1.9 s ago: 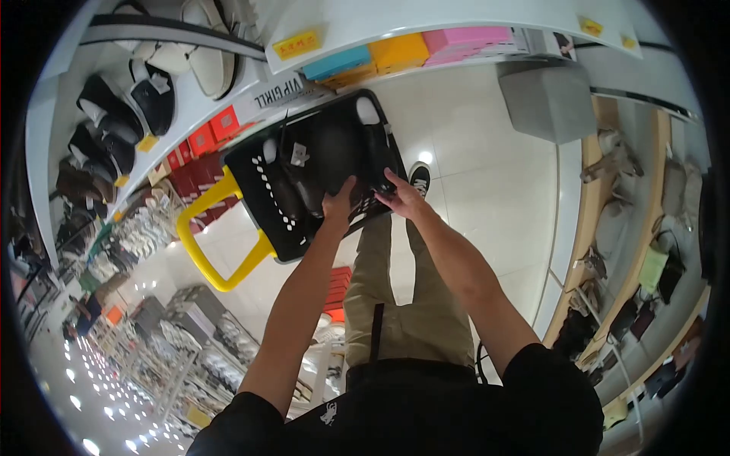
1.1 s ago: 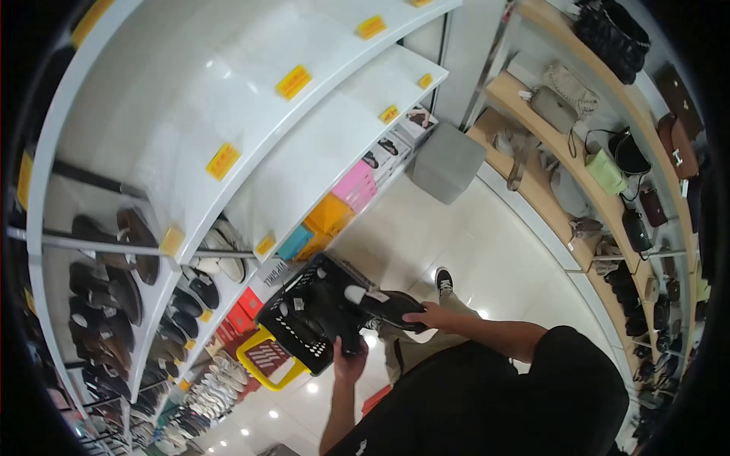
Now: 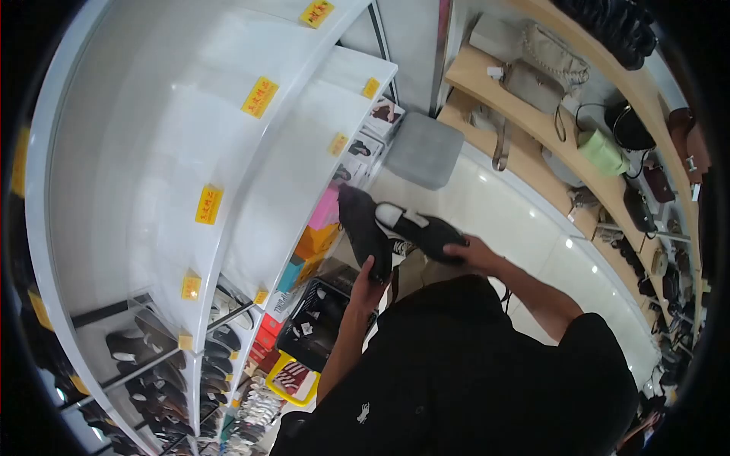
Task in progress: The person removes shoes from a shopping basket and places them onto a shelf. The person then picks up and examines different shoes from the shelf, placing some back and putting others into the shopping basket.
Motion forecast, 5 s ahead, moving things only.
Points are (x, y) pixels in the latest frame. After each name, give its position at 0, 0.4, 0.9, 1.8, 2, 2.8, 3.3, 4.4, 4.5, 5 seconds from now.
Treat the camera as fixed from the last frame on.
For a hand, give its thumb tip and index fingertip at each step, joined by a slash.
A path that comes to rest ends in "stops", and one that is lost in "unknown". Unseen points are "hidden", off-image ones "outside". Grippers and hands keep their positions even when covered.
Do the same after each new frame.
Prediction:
black leather lace-up shoe: (422, 233) (396, 97) (366, 55) (360, 56) stops
black leather lace-up shoe: (365, 233) (363, 216) (380, 165) (384, 142) (389, 135) (351, 98) (336, 62) (337, 72) stops
left hand: (369, 259)/(379, 256) (371, 242)/(378, 239) (403, 184)/(400, 185) (413, 154)/(412, 159) (425, 150)/(419, 158) (331, 86)/(334, 91) (303, 50)/(302, 54) (306, 59)/(302, 64) stops
right hand: (446, 249)/(448, 242) (421, 112)/(420, 116) (377, 58)/(380, 64) (384, 87)/(391, 84) (409, 140)/(409, 126) (385, 121)/(383, 93) (355, 79)/(359, 58) (361, 97)/(366, 73) stops

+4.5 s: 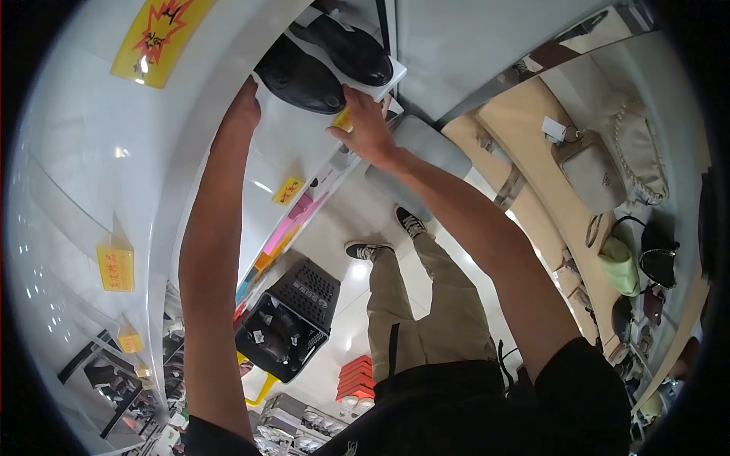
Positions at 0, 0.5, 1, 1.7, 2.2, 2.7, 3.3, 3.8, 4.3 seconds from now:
dark brown leather shoe: hidden hidden hidden hidden hidden (297, 288) (297, 288) (257, 359) (251, 361)
left hand: (243, 55)/(241, 59) (234, 60)/(239, 62) (235, 60)/(240, 59) (246, 99)/(251, 90) (389, 360)/(390, 361) (354, 385)/(359, 377) (370, 394)/(375, 394) (275, 369)/(280, 367) (264, 358)/(271, 355)
right hand: (332, 130)/(346, 86) (328, 129)/(343, 85) (328, 128)/(343, 85) (328, 128)/(340, 82) (336, 133)/(345, 89) (467, 311)/(470, 307) (365, 317)/(369, 313) (278, 358)/(286, 354) (271, 353)/(276, 350)

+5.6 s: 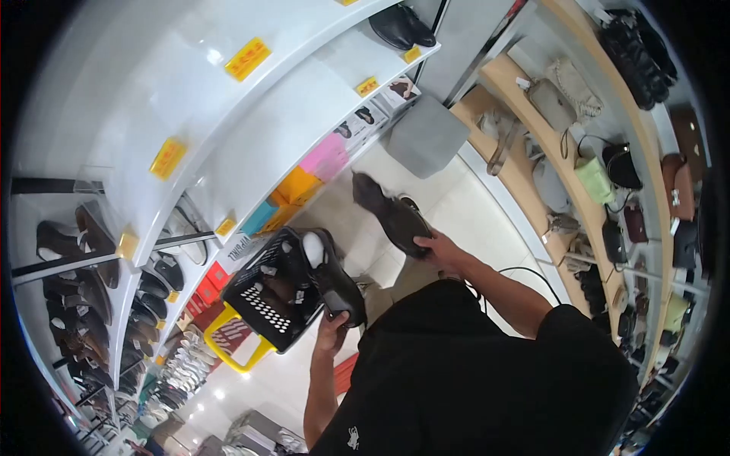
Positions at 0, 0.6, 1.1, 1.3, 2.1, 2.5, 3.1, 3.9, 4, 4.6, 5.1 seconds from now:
dark brown leather shoe: (391, 214) (387, 61) (373, 52) stops
dark brown leather shoe: (333, 277) (389, 202) (387, 195) (387, 187) (405, 139) (381, 113) (343, 54) (344, 62) stops
left hand: (349, 314)/(343, 297) (425, 234)/(406, 226) (425, 221)/(407, 217) (423, 212)/(406, 209) (421, 159)/(409, 167) (363, 101)/(358, 107) (320, 38)/(322, 39) (311, 41)/(312, 42) (310, 43)/(310, 43) (316, 43)/(310, 45) (359, 111)/(361, 114)
right hand: (416, 237)/(413, 233) (404, 80)/(403, 81) (385, 62)/(383, 66) (378, 60)/(382, 62) (433, 151)/(424, 141) (409, 128)/(407, 108) (357, 77)/(367, 51) (358, 88)/(368, 63) (358, 89)/(368, 63) (360, 86)/(370, 60) (354, 91)/(365, 71)

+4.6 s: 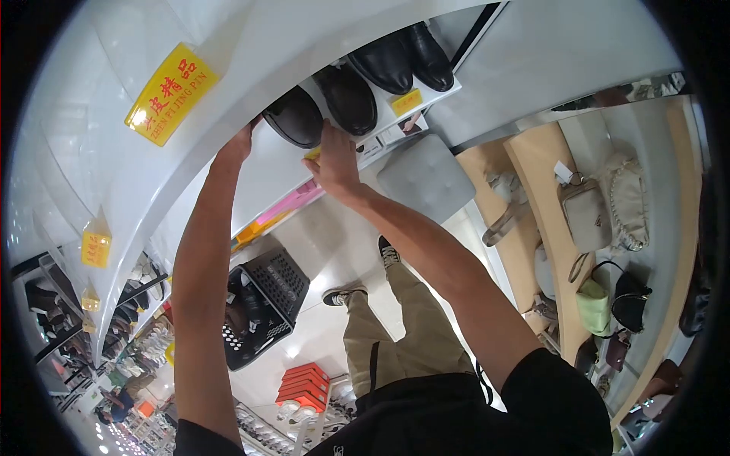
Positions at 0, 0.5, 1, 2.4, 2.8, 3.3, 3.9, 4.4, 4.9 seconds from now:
reddish-brown lace-up shoe: hidden hidden (230, 320) (219, 317) (232, 346) (262, 315) (254, 172) (256, 172) (255, 163)
reddish-brown lace-up shoe: hidden hidden (226, 332) (223, 321) (230, 346) (243, 352) (220, 204) stops
left hand: (245, 92)/(247, 86) (295, 210)/(304, 204) (346, 397)/(351, 398) (227, 327)/(232, 324) (237, 357)/(241, 352) (256, 381)/(261, 362) (230, 227)/(232, 215) (208, 198)/(224, 207) (193, 184)/(210, 188)
right hand: (308, 161)/(328, 120) (305, 160)/(325, 128) (325, 190)/(338, 157) (222, 321)/(229, 321) (238, 353)/(251, 353) (278, 337)/(293, 330) (266, 189)/(277, 187) (269, 197)/(283, 196) (275, 189)/(285, 198)

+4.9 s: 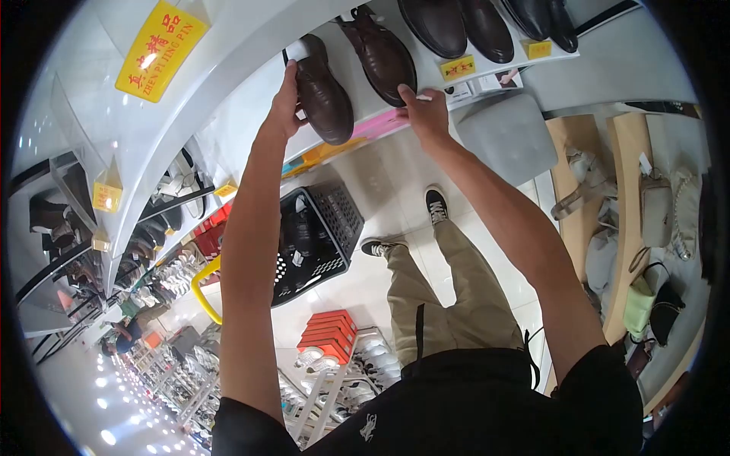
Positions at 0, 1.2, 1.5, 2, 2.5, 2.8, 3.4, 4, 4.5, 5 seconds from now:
reddish-brown lace-up shoe: (321, 91) (324, 52) (324, 58) (327, 66) (317, 64) stops
black dress shoe with white stuffing: hidden hidden hidden hidden hidden hidden (298, 243) (307, 224) (289, 247) (275, 290)
black dress shoe with white stuffing: hidden hidden hidden hidden hidden hidden (284, 246) (279, 249) (274, 282) (267, 296)
left hand: (295, 63)/(306, 80) (283, 34)/(294, 40) (282, 36)/(295, 38) (270, 53)/(288, 55) (394, 296)/(394, 294) (387, 372)/(393, 372) (310, 276)/(313, 275) (290, 262)/(294, 260) (292, 296)/(296, 293) (286, 317)/(291, 307)
right hand: (400, 90)/(406, 104) (380, 98)/(400, 60) (383, 98)/(410, 59) (379, 99)/(407, 59) (401, 137)/(418, 101) (500, 256)/(504, 243) (393, 239)/(395, 236) (319, 227)/(323, 231) (307, 255)/(313, 256) (305, 310)/(311, 303)

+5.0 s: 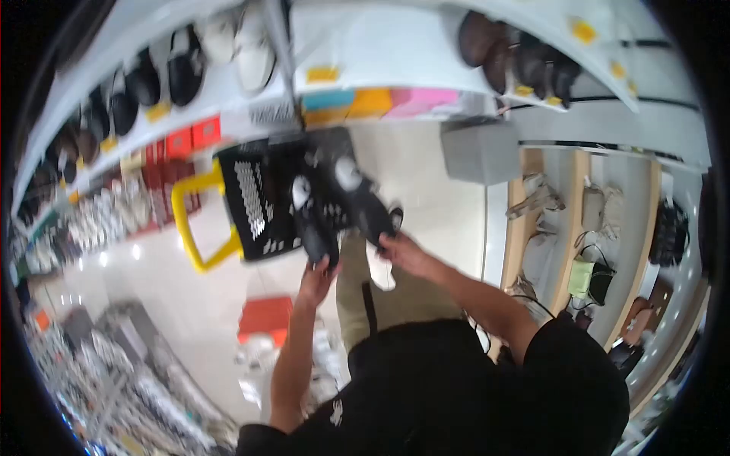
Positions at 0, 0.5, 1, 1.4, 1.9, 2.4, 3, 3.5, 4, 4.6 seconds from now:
black dress shoe with white stuffing: (365, 203) (432, 182) (455, 52) (455, 52) (452, 50) (463, 50) (457, 49) (452, 52) (450, 50) (445, 44)
black dress shoe with white stuffing: (314, 223) (379, 186) (413, 47) (410, 44) (394, 34) (404, 20) (411, 14) (404, 21) (411, 19) (414, 22)
left hand: (327, 258)/(326, 249) (374, 233)/(367, 221) (418, 77)/(410, 74) (419, 59)/(407, 67) (415, 54)/(364, 42) (422, 43)/(384, 29) (428, 32)/(396, 11) (422, 34)/(391, 19) (431, 38)/(389, 19) (425, 52)/(392, 31)
right hand: (382, 237)/(379, 234) (434, 217)/(428, 217) (450, 76)/(444, 79) (451, 71)/(445, 75) (446, 76)/(454, 78) (452, 78)/(468, 73) (452, 74)/(455, 75) (449, 73)/(452, 74) (450, 73)/(453, 73) (446, 66)/(451, 67)

